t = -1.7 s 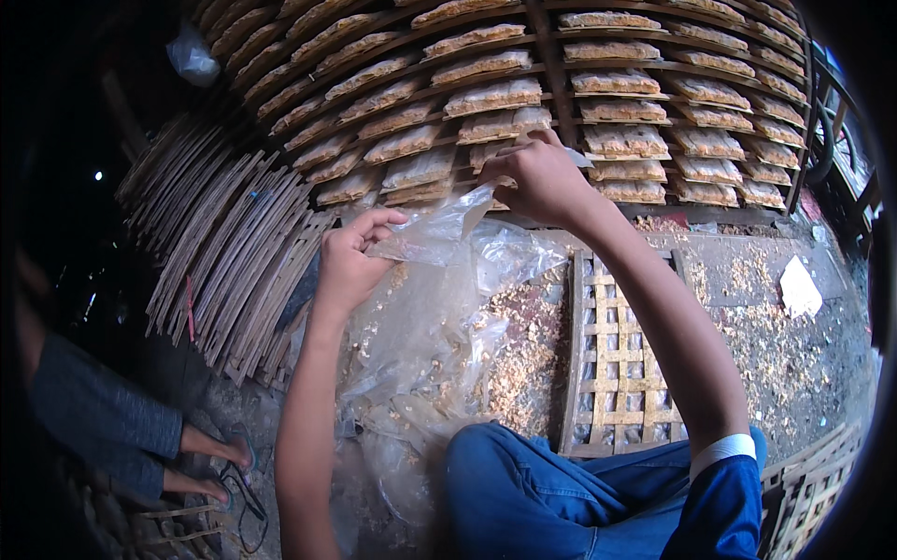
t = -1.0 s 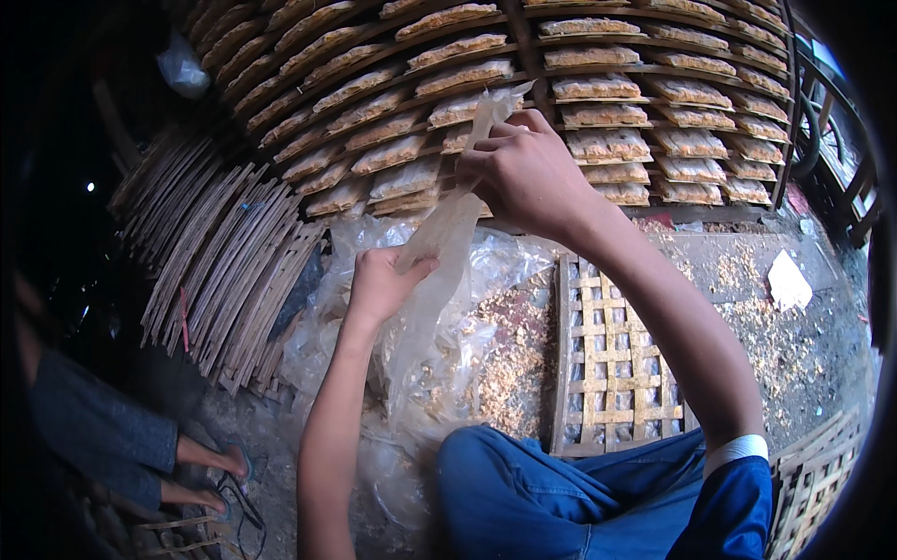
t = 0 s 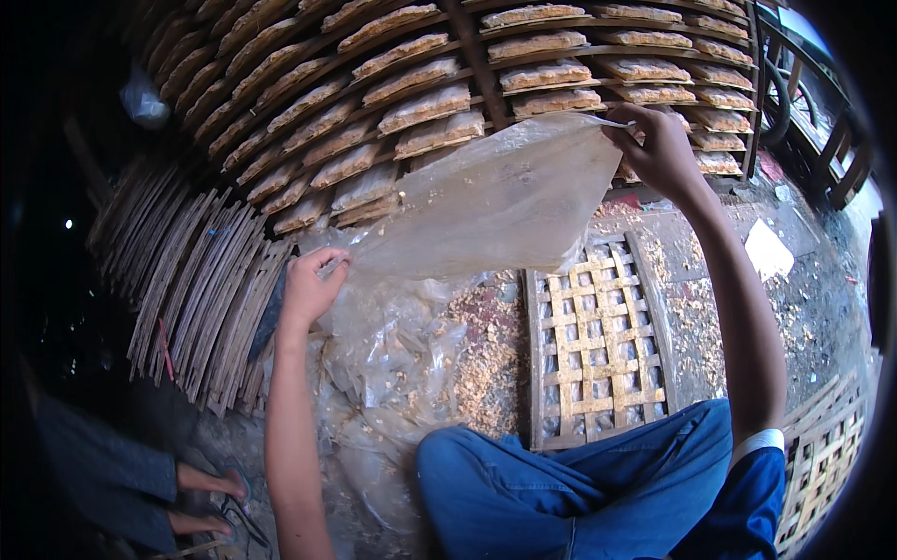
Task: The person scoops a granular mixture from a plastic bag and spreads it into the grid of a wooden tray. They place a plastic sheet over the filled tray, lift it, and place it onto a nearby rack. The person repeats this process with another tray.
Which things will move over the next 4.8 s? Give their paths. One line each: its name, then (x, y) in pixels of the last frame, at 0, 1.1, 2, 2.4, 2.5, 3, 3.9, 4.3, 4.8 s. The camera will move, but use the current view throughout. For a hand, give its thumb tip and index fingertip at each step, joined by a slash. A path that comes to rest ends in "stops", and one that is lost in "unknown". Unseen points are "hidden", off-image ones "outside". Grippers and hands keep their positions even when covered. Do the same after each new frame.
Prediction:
translucent plastic sheet: (491, 203) (698, 279) (601, 320) (590, 327) (606, 324) (626, 340) stops
woven wooden lattice tray: (823, 469) (823, 469) (823, 469) (823, 469) (823, 469) (823, 469) hidden hidden (832, 293)
left hand: (345, 267)/(346, 260) (603, 396)/(608, 369) (580, 397)/(570, 401) (540, 417)/(529, 419) (546, 413)/(532, 413) (461, 338)/(450, 326) (433, 332)/(426, 323) (445, 337)/(439, 328) (460, 345)/(454, 333)
right hand: (612, 126)/(611, 118) (736, 105)/(734, 97) (624, 280)/(630, 261) (661, 352)/(670, 359) (662, 354)/(670, 361) (695, 300)/(701, 289) unknown

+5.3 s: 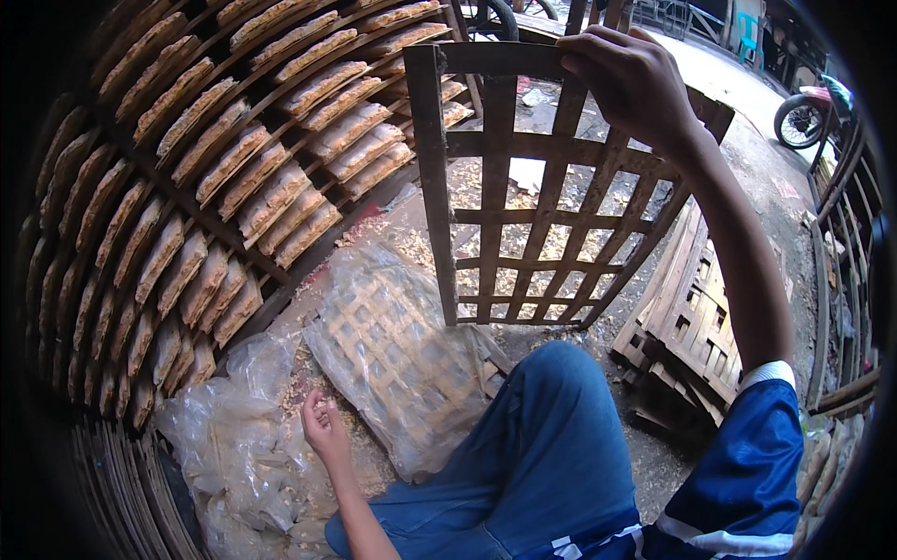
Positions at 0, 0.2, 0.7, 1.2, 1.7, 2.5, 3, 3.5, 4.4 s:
woven wooden lattice tray: (549, 210) (548, 214) (608, 190) (655, 204) (632, 199) (644, 197) (605, 200) (531, 207) (530, 218)
left hand: (329, 404)/(315, 390) (361, 312)/(340, 281) (574, 8)/(562, 14) (677, 18)/(657, 25) (634, 3)/(616, 16) (662, 11)/(643, 14) (605, 2)/(593, 16) (425, 51)/(415, 57) (422, 53)/(417, 59)
right hand: (570, 64)/(562, 49) (579, 74)/(567, 54) (667, 120)/(675, 84) (542, 154)/(547, 143) (534, 175)/(539, 170) (559, 174)/(555, 168) (593, 169)/(595, 158) (618, 288)/(622, 272) (439, 280)/(444, 268)

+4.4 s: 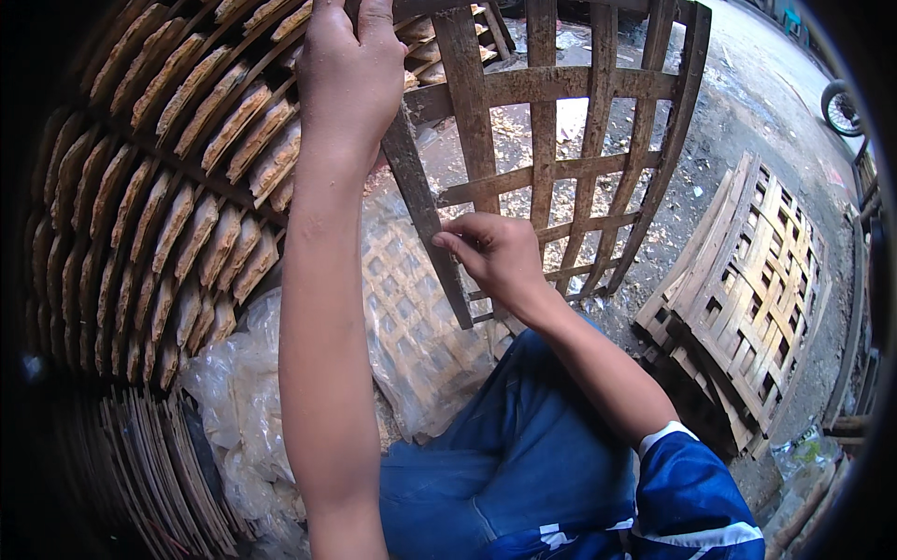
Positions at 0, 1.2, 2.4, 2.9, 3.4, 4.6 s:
left hand: outside outside outside outside outside (368, 15)/(366, 21)
right hand: (436, 239)/(445, 225) (461, 261)/(459, 252) (657, 245)/(667, 229) (461, 258)/(457, 234) (455, 255)/(459, 251) (646, 222)/(657, 206)

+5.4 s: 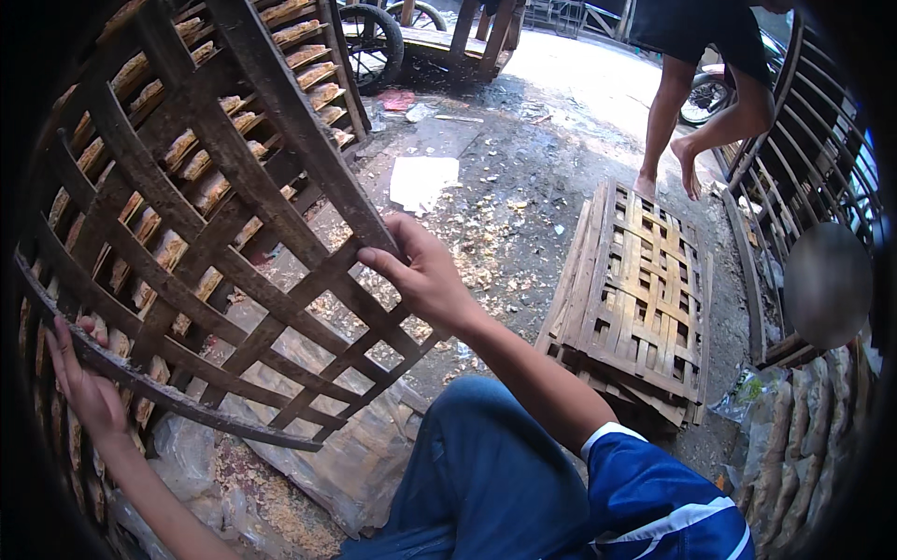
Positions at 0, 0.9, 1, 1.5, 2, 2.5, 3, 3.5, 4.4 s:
woven wooden lattice tray: (224, 252) (263, 388) (270, 390) (293, 398) (317, 413) (320, 410) (320, 410) (316, 415) (313, 416)
left hand: (62, 331)/(64, 313) (222, 460)/(234, 459) (224, 458)/(237, 458) (247, 452)/(260, 456) (288, 468)/(289, 480) (228, 489)/(219, 482) (262, 478)/(250, 469) (284, 478)/(277, 475) (289, 475)/(285, 477)
right hand: (359, 257)/(368, 241) (322, 320)/(335, 335) (325, 322)/(342, 334) (344, 340)/(368, 346) (362, 327)/(375, 332) (404, 265)/(417, 257) (316, 472)/(304, 464) (313, 475)/(297, 469) (317, 479)/(308, 475)

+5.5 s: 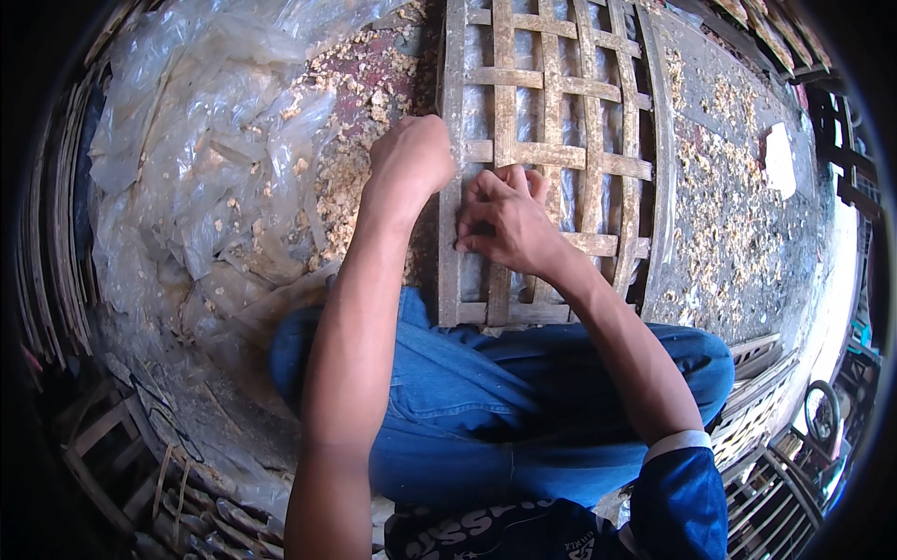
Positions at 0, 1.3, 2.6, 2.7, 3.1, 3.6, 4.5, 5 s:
left hand: (444, 159)/(430, 153) (423, 123)/(399, 100) (427, 98)/(418, 62) (436, 107)/(423, 74) (438, 138)/(419, 99) (465, 148)/(436, 115) (416, 118)/(391, 84) (437, 127)/(410, 93)
right hand: (464, 248)/(470, 233) (732, 186)/(734, 189) (661, 153)/(665, 141) (655, 153)/(661, 137) (666, 152)/(673, 128) (605, 118)/(610, 101) (481, 85)/(479, 71) (474, 81)/(474, 69)

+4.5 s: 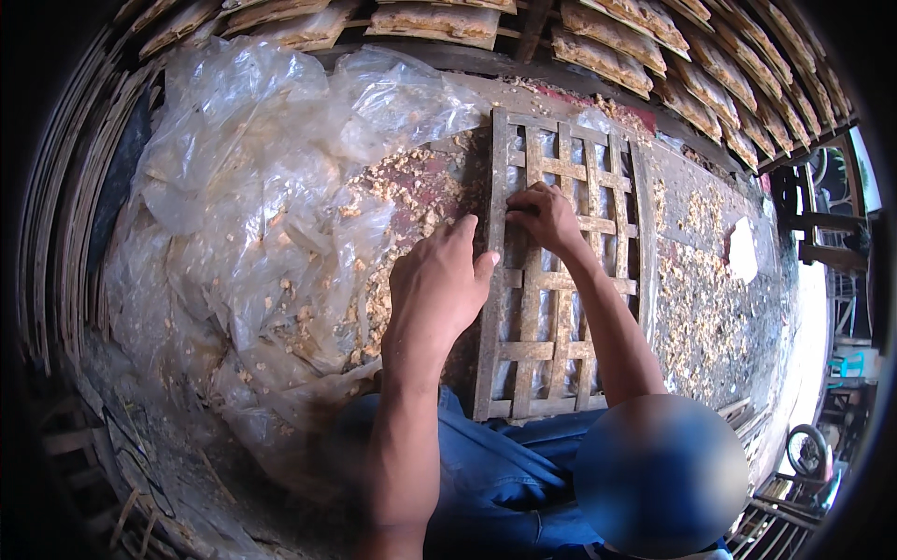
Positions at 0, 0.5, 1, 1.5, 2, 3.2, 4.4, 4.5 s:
left hand: (491, 254)/(468, 218) (502, 262)/(477, 227) (489, 257)/(457, 223) (483, 270)/(466, 236) (484, 262)/(461, 235) (488, 250)/(461, 221) (499, 262)/(476, 243) (500, 262)/(477, 242)
right hand: (512, 216)/(511, 203) (509, 213)/(510, 203) (672, 220)/(669, 212) (704, 270)/(704, 265) (598, 279)/(598, 269) (682, 281)/(679, 276) (652, 279)/(650, 277) (664, 273)/(661, 271)

